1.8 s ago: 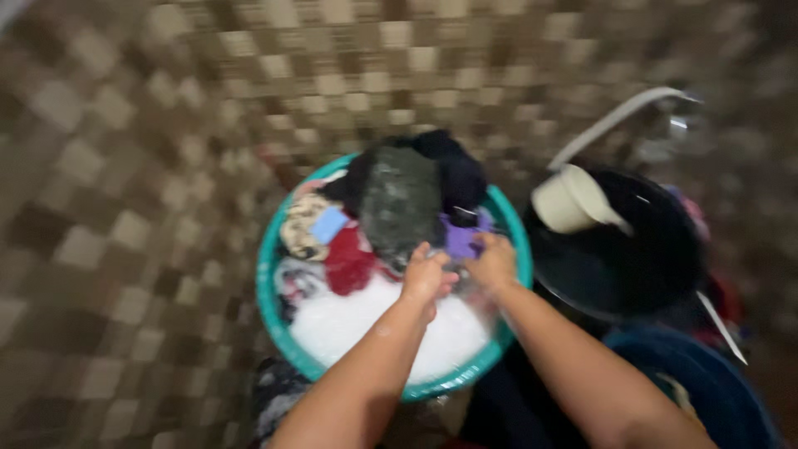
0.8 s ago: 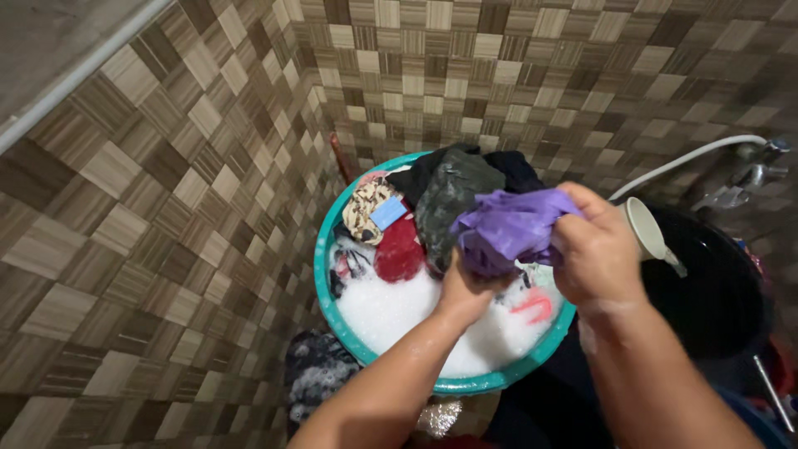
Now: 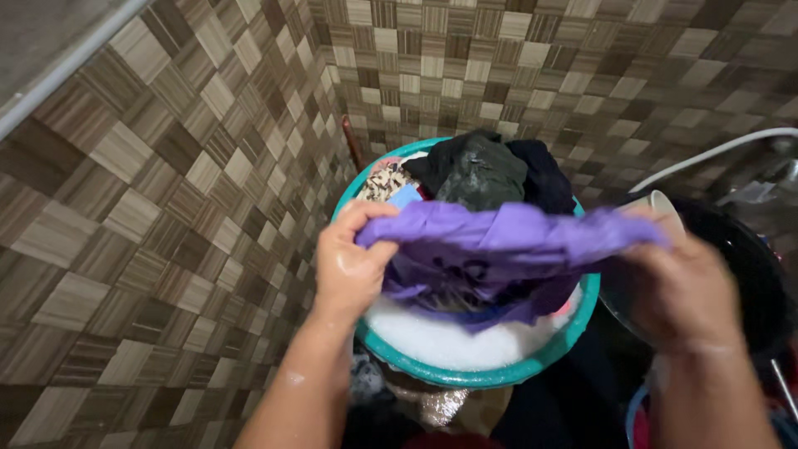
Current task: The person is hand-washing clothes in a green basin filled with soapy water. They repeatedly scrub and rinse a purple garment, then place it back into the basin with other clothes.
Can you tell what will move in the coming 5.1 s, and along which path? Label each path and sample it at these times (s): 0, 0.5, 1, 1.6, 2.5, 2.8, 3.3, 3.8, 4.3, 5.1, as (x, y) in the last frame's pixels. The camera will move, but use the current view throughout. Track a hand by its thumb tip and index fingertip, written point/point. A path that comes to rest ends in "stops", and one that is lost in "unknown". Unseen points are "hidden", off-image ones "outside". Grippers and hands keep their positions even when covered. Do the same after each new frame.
purple jersey: (493, 256) (451, 295) (455, 311) (455, 305) (440, 288) (404, 322) (392, 292) (409, 295) (458, 313) (413, 323)
blue soap bar: (405, 197) (405, 197) (405, 197) (405, 197) (405, 197) (405, 197) (393, 205) hidden hidden (435, 312)
left hand: (392, 242)/(394, 220) (421, 290)/(431, 273) (441, 321)/(439, 297) (437, 311)/(437, 300) (411, 274)/(404, 263) (413, 286)/(416, 284) (410, 281)/(413, 277) (435, 319)/(436, 313) (455, 290)/(466, 270) (435, 288)/(447, 291)
right hand: (630, 251)/(623, 224) (470, 316)/(467, 274) (453, 330)/(442, 303) (464, 302)/(467, 293) (439, 239)/(443, 247) (358, 295)/(362, 290) (401, 214)/(393, 194) (435, 273)/(433, 265) (475, 289)/(457, 286) (427, 316)/(439, 291)

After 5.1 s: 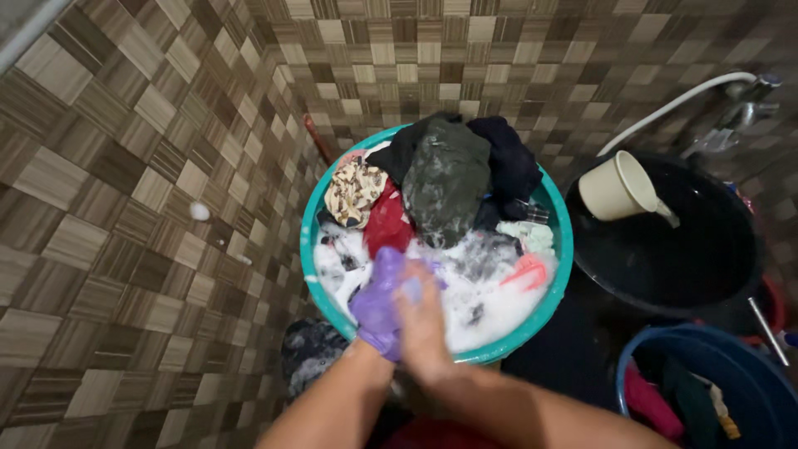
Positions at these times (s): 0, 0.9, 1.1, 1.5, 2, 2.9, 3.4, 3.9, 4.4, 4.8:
purple jersey: (383, 303) (399, 271) (422, 265) (373, 286) (386, 293) (409, 268) (396, 269) (406, 313) (419, 313) (418, 288)
blue soap bar: (410, 291) (426, 277) (413, 279) (395, 283) (390, 294) (376, 321) hidden hidden hidden (454, 294)
left hand: (405, 267)/(418, 268) (440, 255)/(440, 253) (434, 266)/(435, 262) (417, 264)/(417, 261) (426, 267)/(427, 264) (419, 259)/(422, 256) (398, 264)/(401, 260) (430, 295)/(433, 291) (448, 276)/(451, 273) (448, 276)/(452, 273)
right hand: (401, 295)/(412, 270) (430, 283)/(419, 271) (446, 242)/(424, 239) (402, 277)/(404, 264) (423, 266)/(424, 255) (367, 328)/(373, 307) (413, 229)/(402, 227) (440, 253)/(436, 254) (465, 255)/(457, 251) (449, 272)/(426, 274)

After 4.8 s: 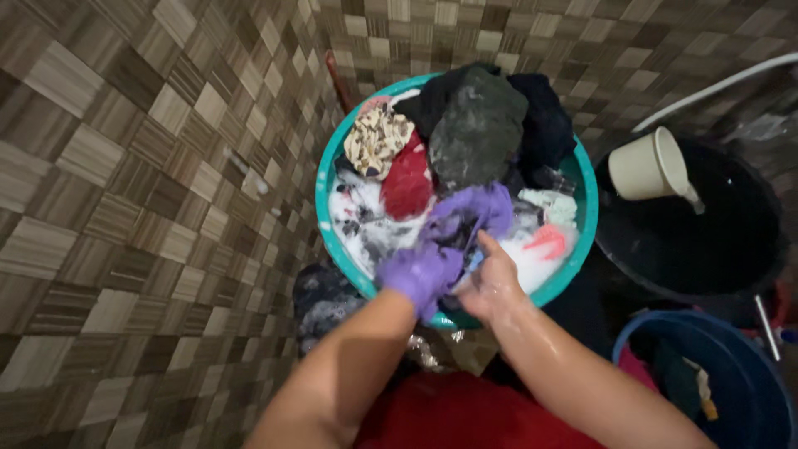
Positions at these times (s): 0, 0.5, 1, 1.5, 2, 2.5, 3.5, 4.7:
purple jersey: (443, 249) (425, 244) (426, 246) (441, 248) (457, 251) (432, 239) (438, 256) (429, 253)
blue soap bar: (474, 261) (446, 160) (400, 125) stops
left hand: (476, 241)/(479, 238) (432, 260)/(437, 259) (425, 242)/(429, 242) (436, 226)/(448, 231) (469, 247)/(480, 248) (456, 252)/(460, 248) (458, 228)/(474, 233) (432, 222)/(445, 226)
right hand: (472, 238)/(448, 238) (451, 174)/(454, 168) (402, 145)/(414, 123) (384, 290)/(397, 287) (419, 280)/(428, 271) (472, 222)/(490, 197) (392, 286)/(411, 275) (415, 268)/(416, 246)

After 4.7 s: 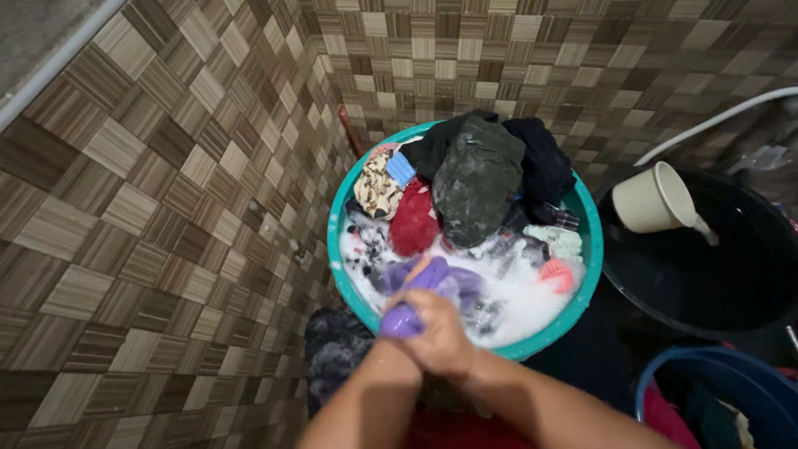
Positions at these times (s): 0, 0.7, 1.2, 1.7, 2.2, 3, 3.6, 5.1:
purple jersey: (430, 289) (438, 291) (441, 283) (437, 282) (443, 292) (439, 277) (436, 285) (448, 295)
left hand: (432, 259)/(445, 263) (393, 233)/(412, 242) (453, 294)/(455, 292) (417, 250)/(433, 256) (451, 250)/(467, 260) (437, 227)/(445, 235) (454, 265)/(460, 274) (441, 261)/(456, 268)
right hand: (417, 304)/(418, 283) (494, 294)/(496, 280) (458, 246)/(473, 208) (412, 305)/(411, 284) (397, 321)/(419, 312) (450, 276)/(454, 261) (446, 228)/(454, 242) (394, 332)/(405, 321)

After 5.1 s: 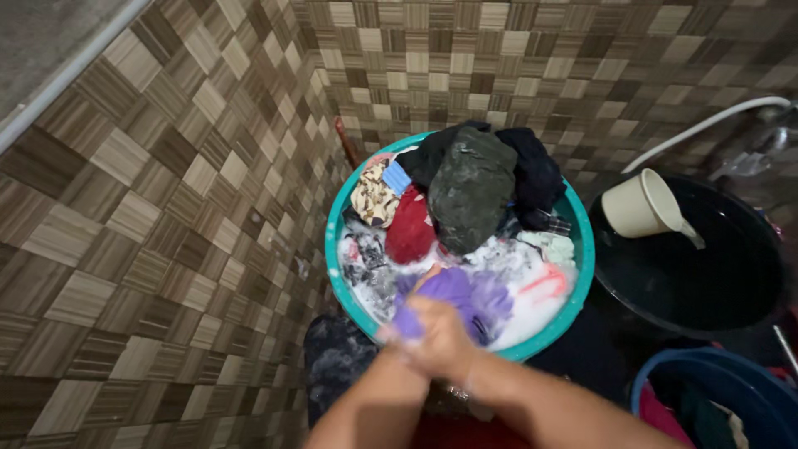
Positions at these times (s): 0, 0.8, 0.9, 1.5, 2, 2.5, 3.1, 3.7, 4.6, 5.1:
purple jersey: (446, 299) (431, 302) (421, 289) (438, 277) (458, 296) (434, 284) (424, 302) (452, 306) (424, 287) (417, 305)
left hand: (438, 266)/(453, 273) (320, 260)/(359, 249) (276, 272)/(334, 244) (358, 225)/(377, 224) (456, 271)/(470, 273) (397, 242)/(421, 246) (401, 269)/(417, 273) (454, 271)/(466, 284) (401, 264)/(414, 262) (445, 286)/(462, 290)
right hand: (395, 337)/(405, 326) (528, 256)/(527, 277) (527, 220)/(522, 247) (450, 294)/(457, 284) (441, 251)/(452, 257) (456, 274)/(476, 264) (437, 300)/(439, 272) (430, 324)/(430, 305) (450, 303)/(458, 265) (427, 281)/(439, 279)

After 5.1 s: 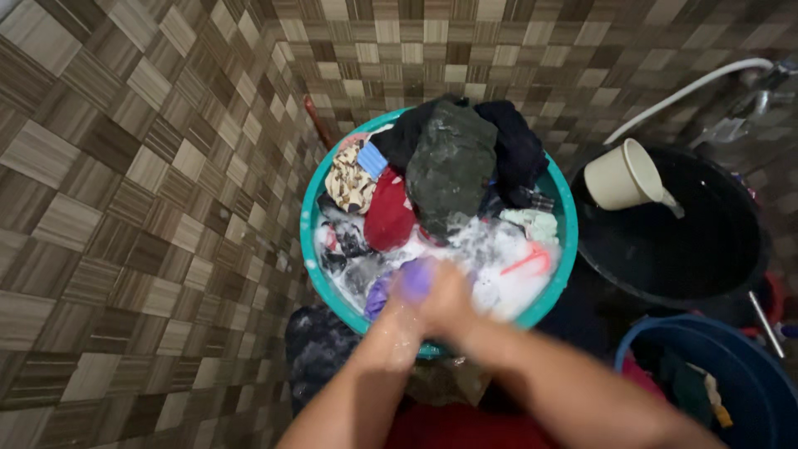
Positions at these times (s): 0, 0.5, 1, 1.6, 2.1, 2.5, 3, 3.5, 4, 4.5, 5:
purple jersey: (401, 287) (433, 269) (419, 263) (429, 289) (430, 272) (431, 268) (444, 288) (426, 269) (406, 276) (428, 286) (432, 271)
left hand: (430, 265)/(448, 269) (330, 248)/(389, 235) (359, 239)/(381, 229) (426, 257)/(451, 264) (407, 266)/(405, 266) (399, 236)/(412, 236) (448, 259)/(461, 261) (371, 261)/(399, 239) (363, 242)/(383, 239) (428, 258)/(453, 268) (327, 228)/(385, 221)
right hand: (410, 264)/(423, 261) (524, 205)/(519, 224) (444, 269)/(444, 248) (378, 331)/(387, 314) (500, 226)/(506, 232) (462, 278)/(465, 260) (429, 252)/(441, 256) (488, 231)/(489, 250) (431, 289)/(431, 270) (411, 266)/(432, 269) (514, 239)/(523, 254)

